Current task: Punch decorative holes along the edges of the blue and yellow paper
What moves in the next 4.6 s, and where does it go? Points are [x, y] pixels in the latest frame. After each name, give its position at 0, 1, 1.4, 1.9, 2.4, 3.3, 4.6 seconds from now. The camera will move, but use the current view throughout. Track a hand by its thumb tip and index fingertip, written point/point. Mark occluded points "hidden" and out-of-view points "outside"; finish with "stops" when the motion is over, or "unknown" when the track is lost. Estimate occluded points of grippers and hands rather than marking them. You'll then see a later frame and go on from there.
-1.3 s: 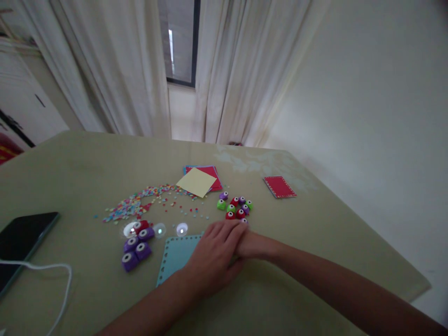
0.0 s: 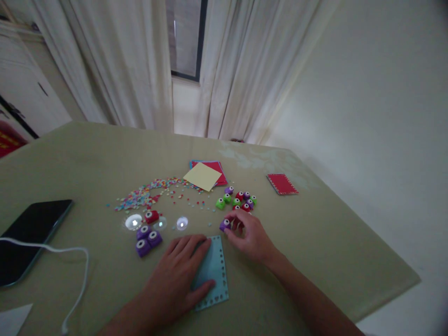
light blue paper sheet: [206, 273] [213, 266] [212, 264] [194, 258] [194, 258] [194, 258] [201, 257]
purple craft punch: [225, 225] [227, 240] [224, 240] [225, 239] hidden hidden hidden
red craft punch: [151, 217] [151, 217] [151, 217] [151, 217] [151, 217] [151, 217] [217, 216]
left hand: [207, 276]/[212, 243] [210, 270]/[212, 240] [211, 275]/[214, 240] [210, 274]/[217, 242] [240, 251]/[251, 214] [230, 250]/[240, 224] [194, 265]/[201, 235]
right hand: [225, 230]/[223, 222] [227, 246]/[225, 235] [226, 245]/[224, 236] [231, 237]/[230, 234] [222, 233]/[219, 223] [227, 226]/[227, 231] [215, 221]/[211, 215]

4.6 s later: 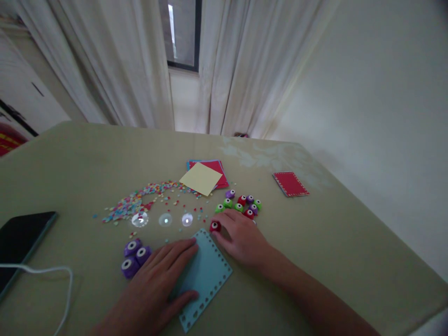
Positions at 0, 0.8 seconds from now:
red craft punch: [216, 226] [237, 239]
right hand: [214, 231]/[209, 225] [238, 244]/[235, 237]

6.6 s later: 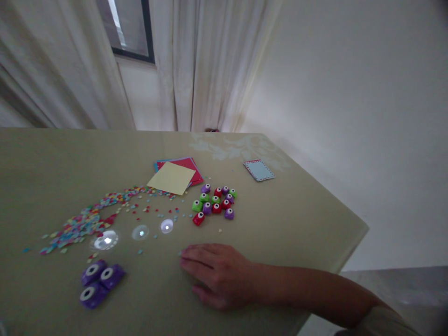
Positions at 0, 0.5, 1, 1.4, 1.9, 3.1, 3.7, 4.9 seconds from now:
yellow paper sheet: [171, 178] [171, 178] [171, 178] [171, 178] [171, 178] [182, 165] [188, 242] [188, 282]
right hand: [195, 278]/[188, 257] [209, 252]/[205, 249] [205, 241]/[197, 242] [210, 241]/[203, 245] [212, 236]/[206, 240] [211, 237]/[203, 232] [211, 234]/[217, 246] [197, 263]/[211, 260]

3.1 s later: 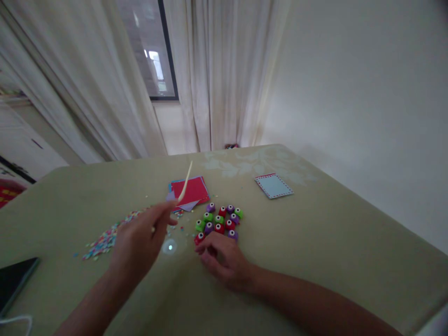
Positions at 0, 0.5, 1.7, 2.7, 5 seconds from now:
yellow paper sheet: [185, 186] [184, 262] [187, 308] [186, 298] [192, 290]
purple craft punch: [118, 285] [118, 285] hidden [139, 259] [220, 289]
purple craft punch: [110, 280] [110, 280] hidden [130, 252] [133, 248]
left hand: [167, 211]/[175, 206] [162, 273]/[148, 241] unknown
right hand: [201, 259]/[197, 254] [201, 257]/[213, 271] [196, 287]/[211, 286] [195, 286]/[205, 280] [196, 305]/[224, 302]

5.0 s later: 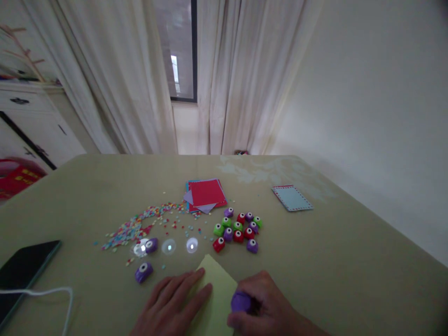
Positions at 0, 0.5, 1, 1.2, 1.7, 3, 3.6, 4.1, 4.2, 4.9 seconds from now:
yellow paper sheet: [210, 299] [209, 294] [204, 280] [205, 280] [203, 284] [195, 310] [188, 276] [199, 275] stops
purple craft punch: [242, 302] [246, 287] [241, 282] [240, 280] [240, 277] [248, 260] [246, 266] [237, 272] [236, 271] [236, 263]
left hand: [207, 334]/[212, 287] [205, 312]/[204, 283] [196, 294]/[194, 258] [197, 294]/[190, 250] [195, 299]/[189, 252] [178, 331]/[185, 266] [165, 280]/[175, 265] [186, 296]/[190, 276] [189, 299]/[193, 276] [191, 297]/[194, 269]
right hand: [222, 318]/[247, 318] [232, 296]/[254, 306] [234, 297]/[227, 295] [237, 280]/[225, 285] [241, 268]/[226, 281] [246, 256]/[247, 261] [241, 268]/[240, 267] [226, 287]/[227, 271] [226, 290]/[226, 270] [236, 259]/[229, 263]

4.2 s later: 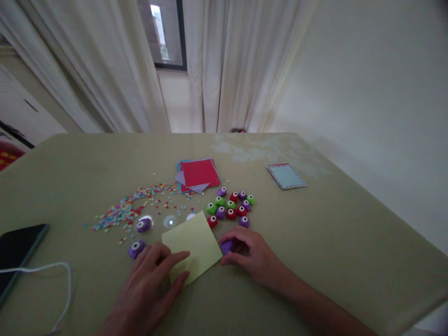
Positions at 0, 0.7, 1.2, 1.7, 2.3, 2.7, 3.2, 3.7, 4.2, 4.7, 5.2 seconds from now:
purple craft punch: [227, 246] [227, 239] [225, 241] [225, 245] [222, 257] [223, 262] stops
left hand: [183, 270]/[187, 251] [184, 269]/[187, 246] [188, 277]/[192, 251] [190, 277]/[193, 250] [191, 281]/[198, 250] [189, 279]/[197, 247] [189, 278]/[197, 247] [189, 277]/[197, 246] stops
right hand: [216, 263]/[218, 246] [226, 237]/[220, 239] [223, 240]/[220, 241] [220, 246]/[220, 244] [220, 261]/[220, 253] [220, 263]/[224, 259] [220, 265]/[224, 262] [221, 262]/[226, 258] [218, 275]/[235, 270] [220, 271]/[239, 271] [221, 270]/[237, 272]

